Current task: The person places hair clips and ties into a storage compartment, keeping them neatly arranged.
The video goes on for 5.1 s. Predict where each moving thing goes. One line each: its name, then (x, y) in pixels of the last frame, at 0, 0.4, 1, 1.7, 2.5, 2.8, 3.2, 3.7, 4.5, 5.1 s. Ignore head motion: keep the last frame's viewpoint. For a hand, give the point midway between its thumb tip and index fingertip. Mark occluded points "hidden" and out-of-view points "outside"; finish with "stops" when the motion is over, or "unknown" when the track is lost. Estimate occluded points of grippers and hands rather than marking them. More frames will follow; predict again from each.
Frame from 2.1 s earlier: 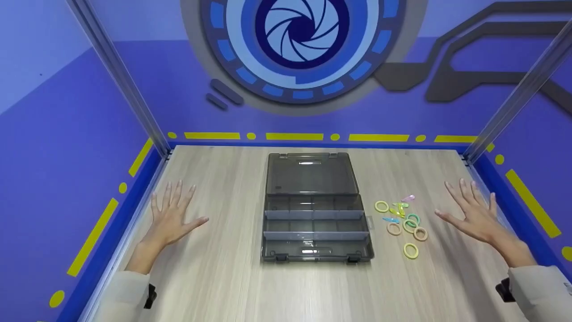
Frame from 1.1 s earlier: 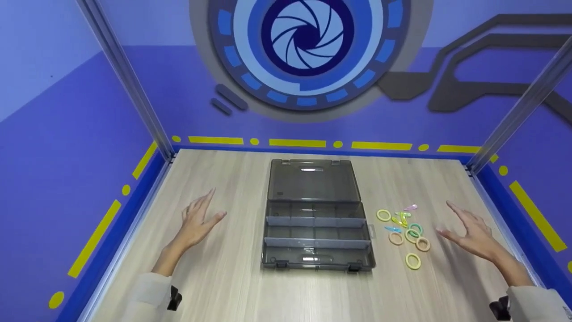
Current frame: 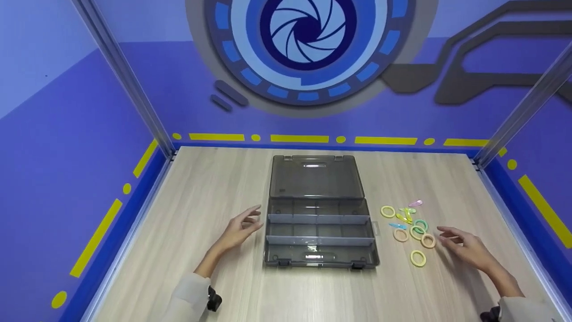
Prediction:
peach hair tie: (428, 241) (428, 241) (426, 240) (433, 241) (430, 240) (424, 235) (419, 231) (406, 219) (370, 209) (356, 202)
left hand: (264, 217) (274, 223) stops
right hand: (439, 237) (435, 242) (433, 242) (437, 239) (435, 238) (430, 234) (426, 231) (414, 220) (377, 208) (364, 203)

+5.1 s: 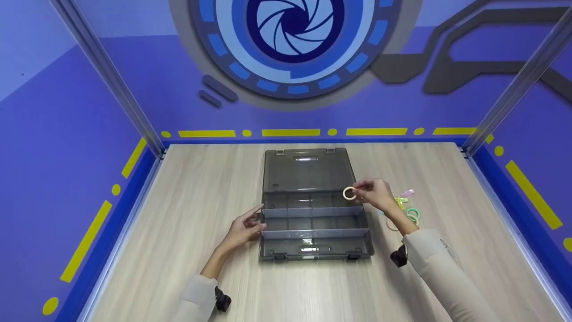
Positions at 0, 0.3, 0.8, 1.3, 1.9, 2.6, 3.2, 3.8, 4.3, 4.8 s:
peach hair tie: (349, 193) (341, 193) (325, 192) (311, 194) (293, 202) (283, 204) stops
right hand: (357, 194) (348, 194) (331, 193) (316, 195) (300, 202) (292, 204) (292, 206) (302, 198) (328, 193) (372, 197)

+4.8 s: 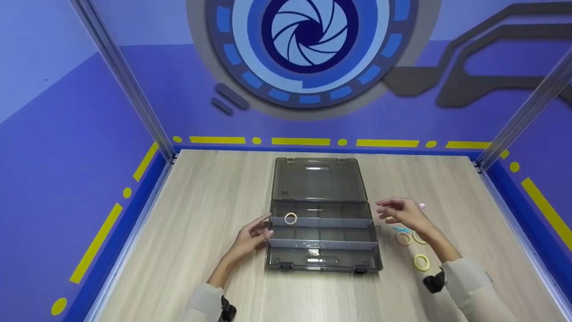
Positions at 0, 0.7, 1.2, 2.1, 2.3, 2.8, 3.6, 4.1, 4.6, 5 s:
yellow hair tie: (422, 262) (422, 262) (422, 262) (420, 259) (421, 258) (419, 248) (397, 226) (382, 214) (364, 208) (345, 205)
right hand: (382, 210) (424, 230) (431, 250) (423, 257) (424, 255) (423, 248) (402, 224) (387, 212) (368, 207) (350, 205)

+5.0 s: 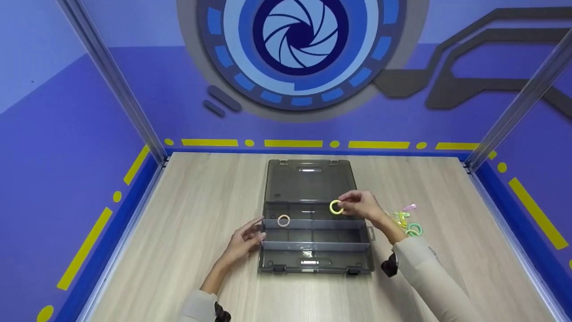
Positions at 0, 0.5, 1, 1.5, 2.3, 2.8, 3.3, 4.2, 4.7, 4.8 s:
yellow hair tie: (337, 207) (318, 208) (304, 215) (300, 218) (296, 220) stops
right hand: (342, 206) (324, 207) (312, 213) (307, 217) (304, 218) (301, 218) (314, 213) (404, 206) (425, 224) (426, 226)

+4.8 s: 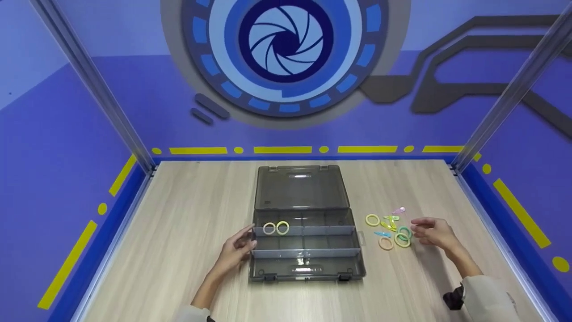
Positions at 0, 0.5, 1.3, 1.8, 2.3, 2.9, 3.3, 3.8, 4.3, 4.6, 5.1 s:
pale yellow hair tie: (402, 240) (403, 240) (411, 244) (409, 239) (393, 228) (377, 225) (360, 223) (340, 222) (325, 218) (318, 215) (302, 221)
right hand: (415, 229) (408, 241) (413, 243) (414, 239) (399, 230) (382, 224) (364, 222) (344, 221) (331, 217) (324, 214) (308, 218)

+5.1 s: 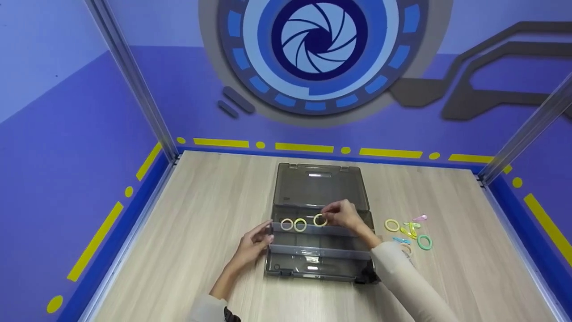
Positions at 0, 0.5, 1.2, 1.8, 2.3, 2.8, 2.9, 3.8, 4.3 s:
right hand: (326, 218) (323, 223) (323, 220) (385, 214) (430, 237) (431, 243) (429, 243) (433, 244) (437, 242)

